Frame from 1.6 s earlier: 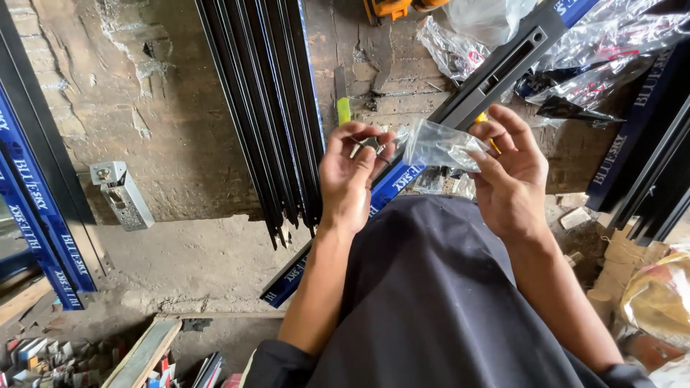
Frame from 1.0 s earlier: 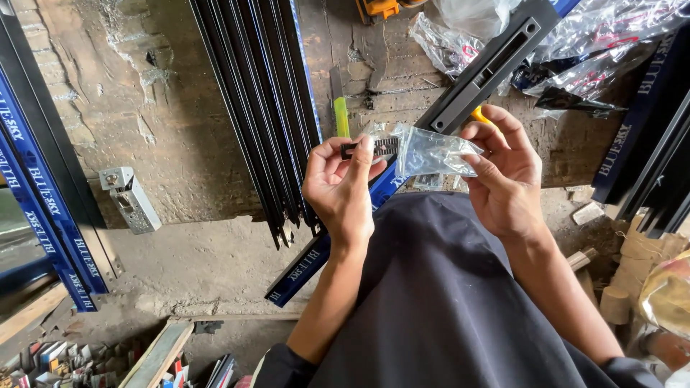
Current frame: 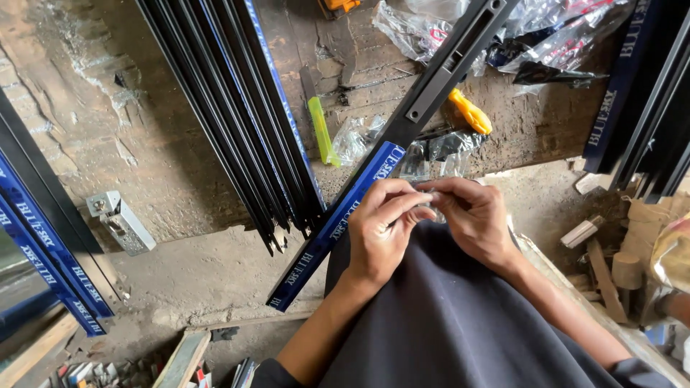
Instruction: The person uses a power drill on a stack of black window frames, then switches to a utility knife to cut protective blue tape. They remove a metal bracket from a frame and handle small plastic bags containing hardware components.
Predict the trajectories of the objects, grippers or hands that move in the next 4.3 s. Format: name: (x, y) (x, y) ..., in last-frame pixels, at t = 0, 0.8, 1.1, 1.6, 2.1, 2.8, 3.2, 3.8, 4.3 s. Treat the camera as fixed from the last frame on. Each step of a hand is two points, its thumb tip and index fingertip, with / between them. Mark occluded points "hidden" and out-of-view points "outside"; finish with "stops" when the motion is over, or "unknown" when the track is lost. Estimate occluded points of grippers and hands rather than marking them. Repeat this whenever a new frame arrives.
small clear bag of metal parts: (431, 203) (454, 230) (455, 214) (433, 224) (382, 243) (404, 205) (410, 206) (395, 226) (420, 205)
black latch piece with spring: hidden hidden hidden hidden hidden (502, 132) (452, 199) (415, 241) (437, 227)
left hand: (436, 204)/(431, 193) (438, 196)/(449, 204) (445, 202)/(455, 217) (426, 218)/(438, 229) (369, 219)/(374, 217) (403, 208)/(408, 205) (408, 206)/(411, 220) (407, 243)/(412, 257) (423, 221)/(421, 217)
right hand: (430, 190)/(420, 185) (448, 206)/(445, 209) (456, 196)/(450, 205) (449, 128)/(441, 124) (462, 126)/(462, 124) (493, 141)/(512, 105) (438, 208)/(443, 198) (417, 233)/(399, 217) (427, 246)/(430, 211)

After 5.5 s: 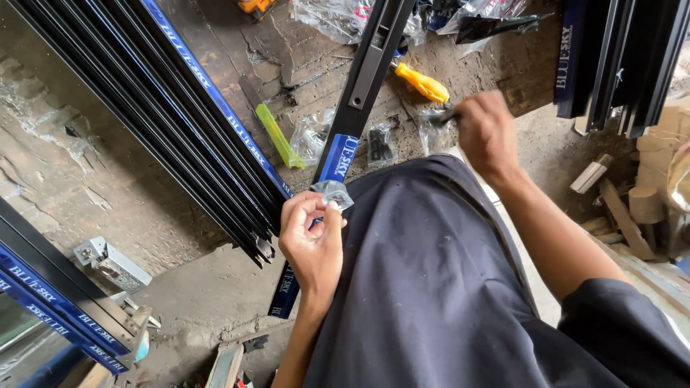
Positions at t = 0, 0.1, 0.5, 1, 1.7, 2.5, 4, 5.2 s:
small clear bag of metal parts: (333, 195) (332, 186) (340, 181) (336, 175) (342, 173) (343, 173) (384, 152) (339, 193)
plastic packet with black part: (445, 115) (471, 89) (489, 60) stops
left hand: (332, 204)/(331, 209) (332, 199)/(333, 205) (333, 194)/(336, 197) (330, 188)/(334, 192) (331, 184)/(339, 187) (337, 183)/(345, 190) (358, 213)/(348, 206) (345, 197)/(339, 191)
right hand: (465, 114)/(459, 111) (493, 96)/(482, 81) (399, 121)/(395, 114) (398, 123)/(397, 118) (396, 122)/(388, 114) (356, 177)/(342, 166) (392, 194)/(382, 180) (378, 198)/(372, 195)

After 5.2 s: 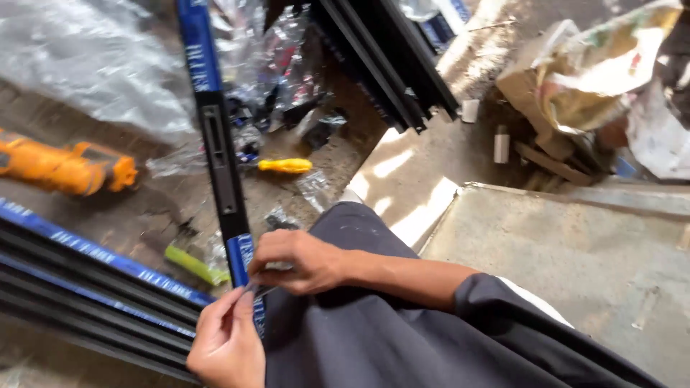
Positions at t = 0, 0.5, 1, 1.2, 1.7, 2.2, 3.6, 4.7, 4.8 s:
small clear bag of metal parts: (254, 287) (337, 215) (293, 184) (300, 179) stops
clear bag with flat metal hardware: (213, 254) (213, 254) (213, 254) (213, 254) (213, 254) (211, 252) (253, 265) (177, 304) (175, 310)
left hand: (247, 289)/(239, 287) (272, 280)/(261, 276) (209, 285)/(200, 281) (220, 258)/(212, 256) (185, 306)/(182, 299) (185, 269)/(182, 260) (244, 289)/(237, 284) (153, 336)/(165, 327) (149, 343)/(160, 334)
right hand: (255, 278)/(253, 278) (324, 210)/(313, 218) (272, 210)/(261, 214) (240, 237)/(224, 243) (200, 221)/(194, 220) (210, 220)/(208, 222) (265, 293)/(266, 289) (180, 212)/(181, 218) (183, 215)/(185, 220)

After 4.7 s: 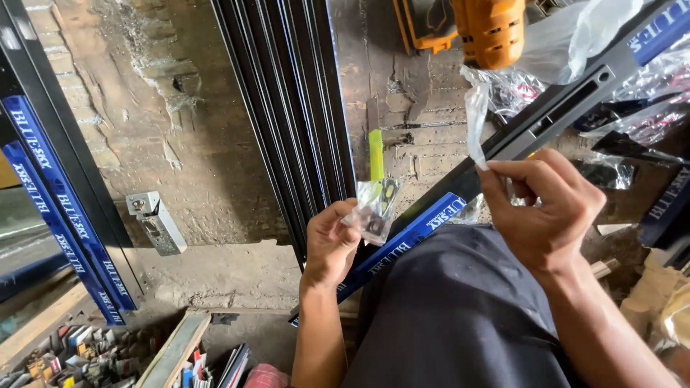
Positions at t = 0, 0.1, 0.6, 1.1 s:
clear bag with flat metal hardware: (373, 210) (373, 218) (370, 241) (422, 221)
empty clear plastic wrapper: (477, 119) (475, 123) (478, 123) (424, 154)
left hand: (356, 233)/(362, 229) (355, 240)/(361, 235) (360, 265)/(371, 246) (434, 241)/(426, 245)
right hand: (491, 161)/(493, 171) (488, 165)/(492, 176) (497, 152)/(504, 150) (433, 240)/(433, 231)

